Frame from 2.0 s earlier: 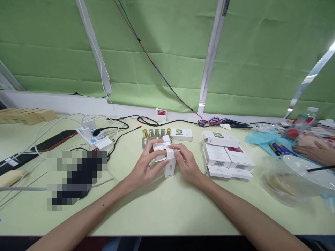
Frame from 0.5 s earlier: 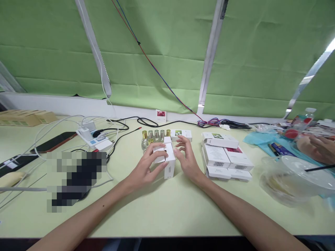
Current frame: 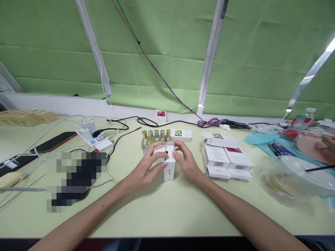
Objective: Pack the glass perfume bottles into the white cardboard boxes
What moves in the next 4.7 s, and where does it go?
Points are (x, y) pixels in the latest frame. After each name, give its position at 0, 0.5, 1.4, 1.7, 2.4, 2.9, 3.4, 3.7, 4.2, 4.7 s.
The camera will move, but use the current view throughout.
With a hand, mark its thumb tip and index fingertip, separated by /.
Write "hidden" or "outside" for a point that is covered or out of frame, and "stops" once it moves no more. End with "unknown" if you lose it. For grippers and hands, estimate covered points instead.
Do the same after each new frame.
left hand: (164, 162)/(170, 159) (162, 161)/(168, 159) (166, 164)/(169, 159) (167, 164)/(170, 158) (165, 161)/(168, 158) (159, 154)/(164, 154) (159, 154)/(162, 156) (159, 154)/(159, 158) (157, 154)/(156, 163) (157, 153)/(153, 164)
right hand: (173, 151)/(169, 143) (173, 152)/(169, 146) (169, 154)/(170, 149) (169, 154)/(170, 149) (175, 150)/(171, 151) (178, 148)/(174, 151) (177, 148)/(177, 146) (177, 149)/(176, 147) (179, 146)/(176, 151) (177, 148)/(176, 150)

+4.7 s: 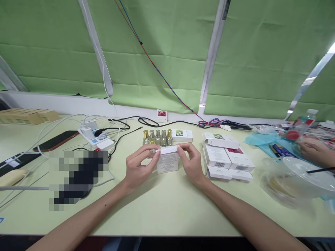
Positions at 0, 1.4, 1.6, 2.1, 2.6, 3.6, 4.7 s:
left hand: (158, 153)/(155, 163) (158, 153)/(158, 158) (158, 152)/(160, 149) (159, 152)/(165, 150) (159, 152)/(165, 151) (159, 152)/(165, 151) (163, 154)/(169, 150)
right hand: (178, 147)/(177, 149) (179, 148)/(178, 148) (179, 148)/(180, 147) (179, 148)/(174, 143) (179, 148)/(173, 146) (177, 150)/(172, 148) (175, 152)/(169, 146)

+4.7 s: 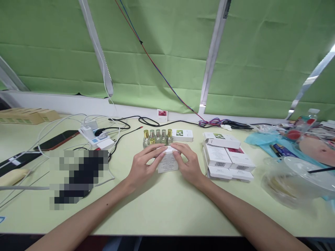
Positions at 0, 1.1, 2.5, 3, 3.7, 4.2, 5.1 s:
white perfume box with green flower picture: (167, 159) (168, 159) (168, 159) (167, 159) (169, 158) (170, 158) (173, 155)
left hand: (163, 154)/(169, 150) (164, 155)/(169, 150) (164, 155)/(170, 150) (164, 156)/(169, 152) (158, 151)/(163, 149) (161, 158)/(163, 149) (165, 161)/(168, 148)
right hand: (175, 152)/(169, 146) (173, 154)/(168, 146) (173, 153)/(168, 147) (173, 154)/(168, 147) (177, 149)/(174, 141) (177, 151)/(172, 142) (184, 146)/(180, 142)

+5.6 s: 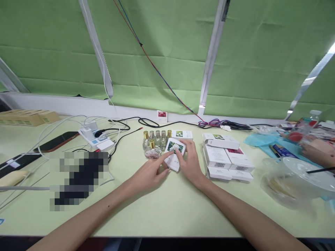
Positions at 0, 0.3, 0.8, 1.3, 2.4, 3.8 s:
white perfume box with green flower picture: (174, 154) (175, 153) (177, 153) (177, 152) (177, 151) (182, 148)
left hand: (168, 169)/(174, 154) (168, 169)/(174, 157) (168, 171)/(173, 159) (167, 170)/(173, 160) (168, 169)/(171, 170) (168, 171)/(170, 175)
right hand: (178, 149)/(178, 141) (180, 148)/(179, 140) (182, 151)/(183, 142) (175, 154)/(179, 143) (177, 157)/(177, 145) (186, 156)/(184, 155)

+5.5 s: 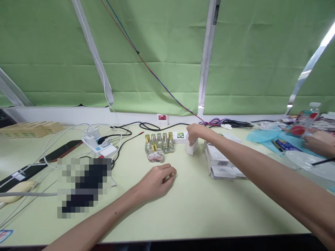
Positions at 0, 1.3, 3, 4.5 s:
white perfume box with green flower picture: (191, 144) (194, 140) (200, 132) (200, 132)
open white perfume box with green picture: (181, 137) (181, 137) (178, 137) (175, 157)
right hand: (191, 147)/(188, 134) (187, 137)/(192, 127) (181, 143)/(173, 135) (164, 165)/(171, 134)

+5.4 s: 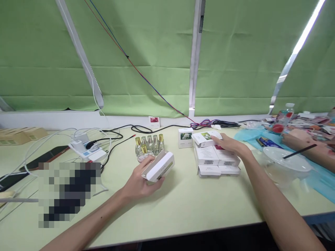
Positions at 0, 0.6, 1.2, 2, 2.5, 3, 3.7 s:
open white perfume box with green picture: (159, 167) (167, 180) (166, 179) (155, 157) (158, 161) (159, 162) (160, 164)
stack of white cardboard boxes: (215, 155) (199, 156) (193, 156) stops
left hand: (162, 175)/(163, 167) (163, 190)/(163, 187) (161, 190)/(167, 181) (156, 164)/(149, 165) (159, 169)/(151, 171) (160, 170)/(155, 151) (159, 170)/(158, 151)
right hand: (212, 136)/(219, 136) (197, 137)/(205, 138) (190, 138)/(198, 138) (162, 154)/(165, 136) (154, 170)/(158, 143) (158, 167)/(159, 144) (159, 167)/(159, 143)

